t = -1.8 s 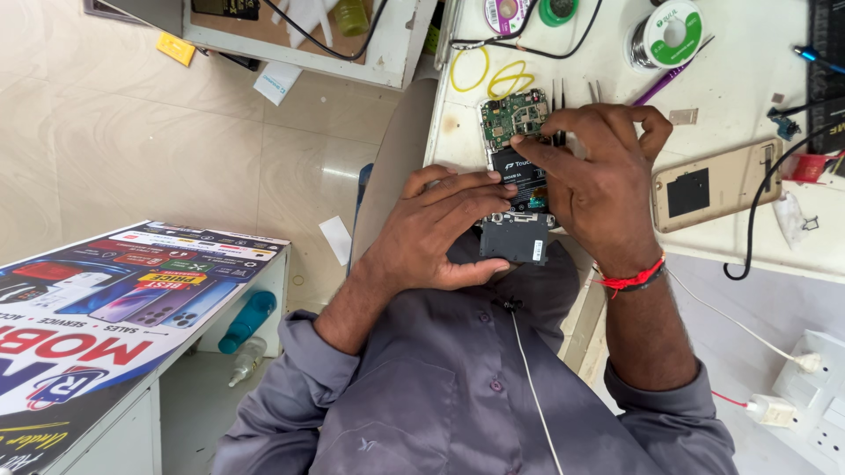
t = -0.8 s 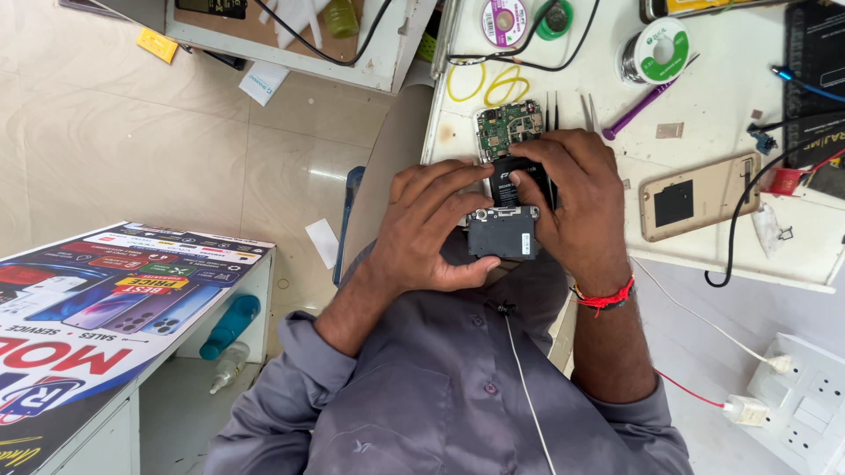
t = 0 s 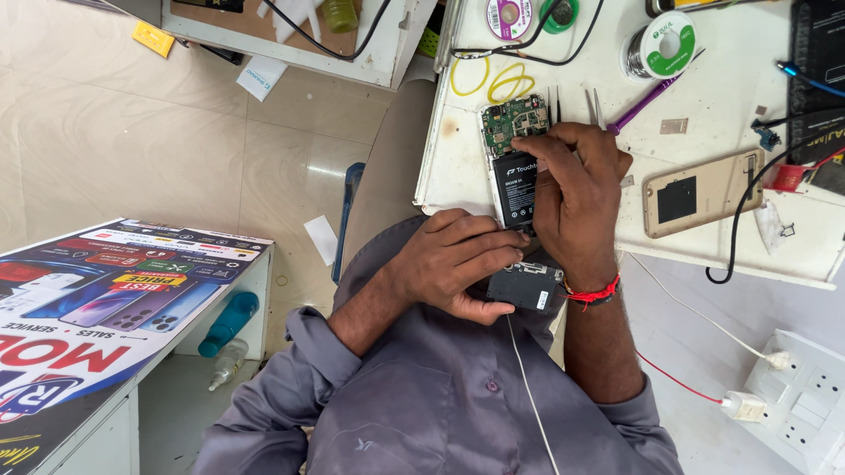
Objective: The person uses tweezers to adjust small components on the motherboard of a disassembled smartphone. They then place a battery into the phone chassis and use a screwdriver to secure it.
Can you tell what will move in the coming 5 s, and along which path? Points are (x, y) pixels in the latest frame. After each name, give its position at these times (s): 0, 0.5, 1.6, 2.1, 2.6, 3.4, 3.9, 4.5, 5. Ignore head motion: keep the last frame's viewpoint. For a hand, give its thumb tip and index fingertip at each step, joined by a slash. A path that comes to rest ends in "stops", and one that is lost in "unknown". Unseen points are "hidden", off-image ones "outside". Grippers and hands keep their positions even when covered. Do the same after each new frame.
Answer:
black plastic motherboard cover: (523, 286) (530, 300) (530, 294) (530, 295) (531, 291) (561, 271) (578, 262) (528, 241) (523, 236)
left hand: (511, 302)/(513, 253) (516, 318)/(523, 266) (515, 311)/(524, 261) (516, 312)/(525, 262) (518, 311)/(526, 258) (548, 300)/(552, 246) (561, 290)/(581, 240) (509, 275)/(518, 213) (507, 267)/(517, 214)
right hand: (548, 164)/(521, 142) (543, 175)/(534, 153) (523, 200)/(523, 148) (525, 195)/(544, 141) (570, 183)/(533, 151) (606, 281)/(609, 255) (597, 271)/(613, 242) (549, 246)/(573, 212) (543, 245)/(566, 211)

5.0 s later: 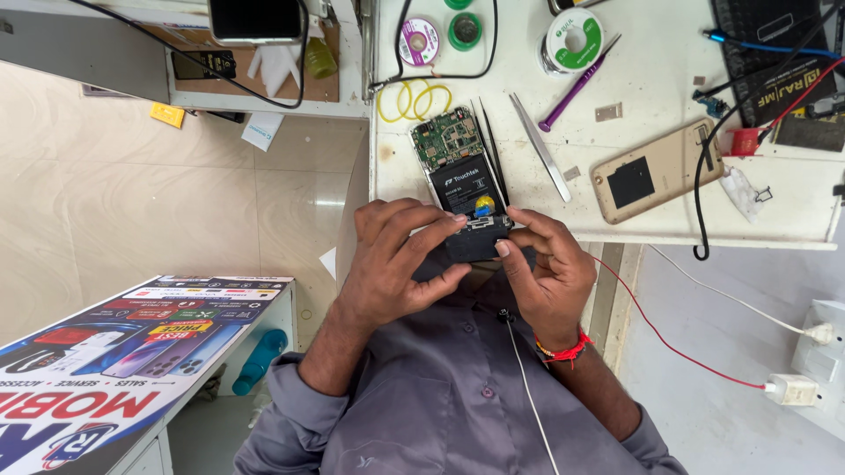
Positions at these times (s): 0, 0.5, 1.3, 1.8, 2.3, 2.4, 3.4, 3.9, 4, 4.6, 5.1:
black plastic motherboard cover: (477, 239) (436, 181) (446, 134) (449, 136) (448, 134) (448, 133) (447, 134) (446, 132) (447, 131) (445, 127) (452, 129)
left hand: (467, 270)/(458, 220) (432, 208)/(391, 160) (448, 169)/(385, 118) (453, 169)/(386, 117) (451, 167)/(389, 115) (448, 167)/(389, 117) (410, 165)/(408, 120) (422, 156)/(430, 137) (418, 162)/(431, 140) (461, 183)/(440, 145) (460, 181)/(445, 149)
right hand: (502, 244)/(517, 209) (553, 210)/(561, 189) (532, 214)/(539, 197) (529, 216)/(535, 199) (527, 215)/(533, 198) (527, 215)/(533, 198) (523, 183)/(479, 140) (519, 187)/(478, 144) (518, 183)/(477, 143) (558, 178)/(545, 158) (613, 203)/(612, 198)

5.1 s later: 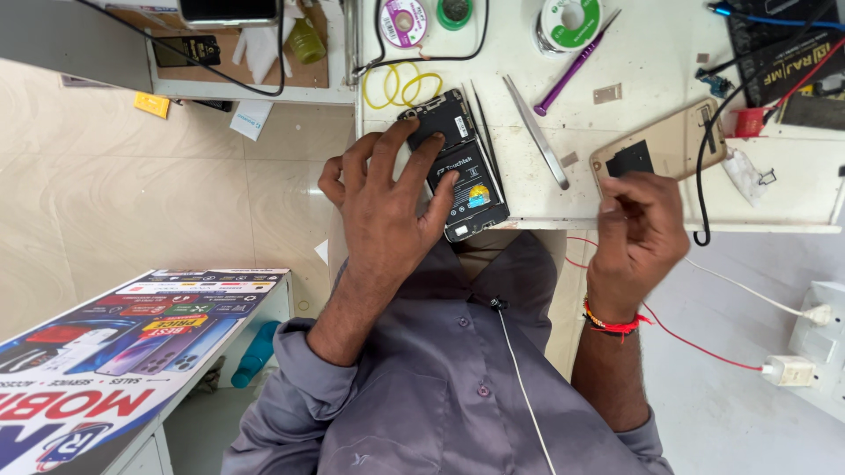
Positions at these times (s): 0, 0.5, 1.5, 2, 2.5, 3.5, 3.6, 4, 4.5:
purple precision screwdriver: (572, 70) (572, 70) (594, 101) (585, 129) (705, 201) (655, 266) (617, 268) (564, 272) (558, 266)
left hand: (451, 175)/(434, 143) (450, 176)/(444, 150) (382, 179)/(373, 166) (383, 184)/(373, 169) (559, 147)/(569, 139) (526, 253)/(514, 239) (490, 266)/(482, 247) (440, 251)/(444, 230) (455, 256)/(448, 234)
right hand: (609, 193)/(609, 188) (594, 126)/(566, 93) (589, 126)/(576, 111) (602, 131)/(588, 116) (706, 207)/(721, 200) (654, 260)/(711, 237) (621, 265)/(680, 224) (587, 272)/(651, 255) (580, 267)/(634, 256)

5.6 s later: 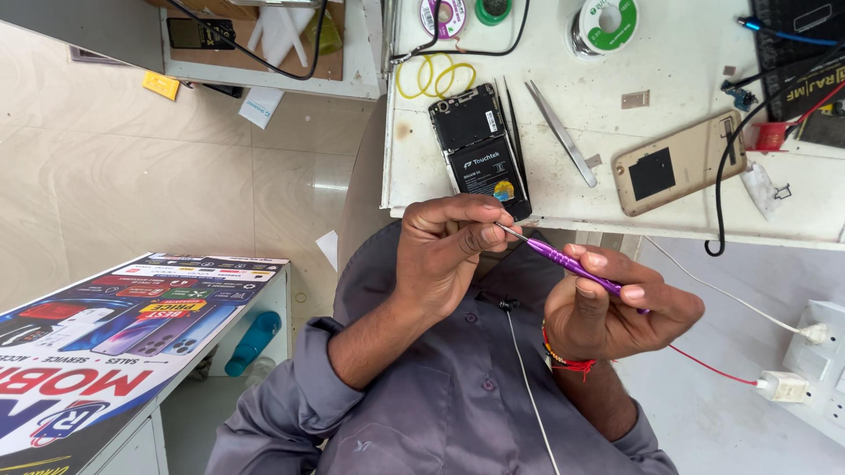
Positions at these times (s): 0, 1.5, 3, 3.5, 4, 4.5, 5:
purple precision screwdriver: (576, 268) (543, 98) (491, 69) (489, 65) (473, 73) (483, 75) (485, 80)
left hand: (493, 233)/(491, 216) (445, 155)/(477, 108) (444, 162)/(455, 89) (456, 146)/(434, 90) stops
right hand: (599, 283)/(640, 289) (526, 89)/(567, 69) (458, 75)/(490, 53) (468, 87)/(497, 70) (436, 90)/(473, 68) (469, 81)/(478, 51) (462, 96)/(491, 70)

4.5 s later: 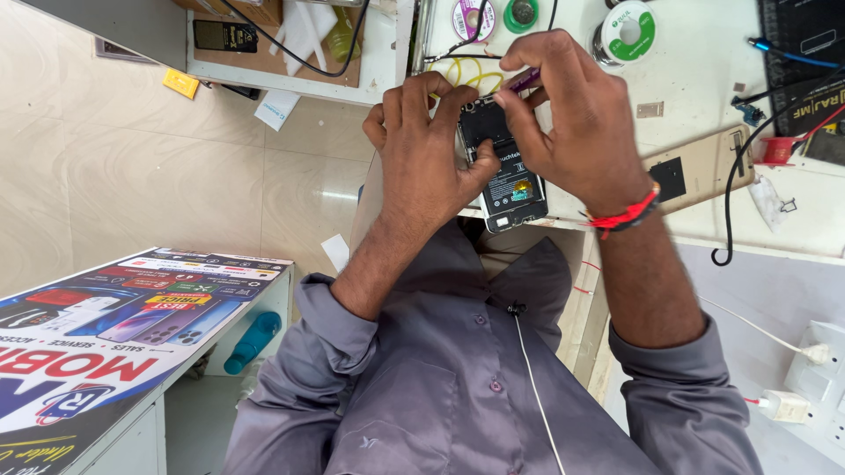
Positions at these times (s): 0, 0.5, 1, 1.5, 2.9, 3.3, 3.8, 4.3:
purple precision screwdriver: (523, 80) (525, 85) (512, 92) (520, 98) (737, 198) (739, 210) (724, 206) (737, 205)
right hand: (507, 85)/(521, 57) (500, 99)/(532, 76) (487, 96)/(519, 86) (494, 95)/(525, 82) (724, 184)/(821, 188) (742, 205)/(786, 213) (728, 192)/(765, 203) (741, 199)/(794, 206)

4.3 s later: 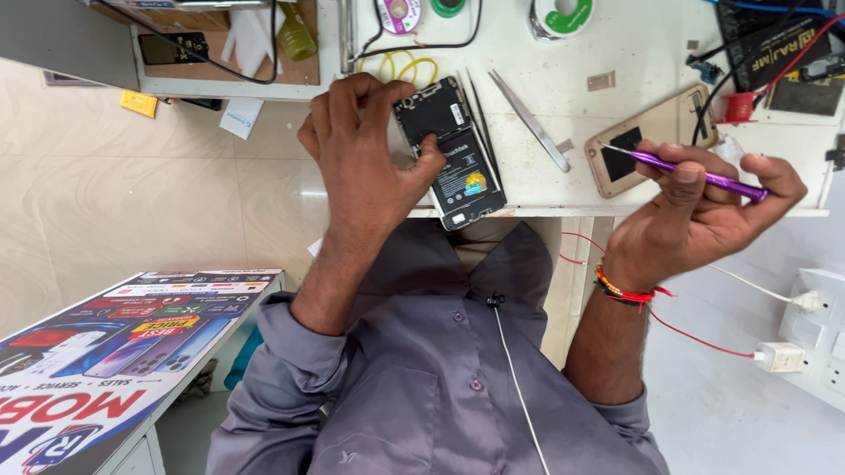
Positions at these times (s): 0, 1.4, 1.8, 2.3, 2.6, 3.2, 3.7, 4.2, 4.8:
purple precision screwdriver: (689, 172) (543, 129) (540, 129) (539, 129) (528, 129) (479, 124) (472, 107) (464, 127) (477, 110)
right hand: (691, 166)/(746, 165) (536, 123)/(583, 124) (532, 123)/(577, 124) (530, 124)/(575, 127) (512, 125)/(560, 119) (483, 123)/(492, 111) (447, 105)/(478, 101) (463, 127)/(464, 117) (455, 116)/(468, 103)

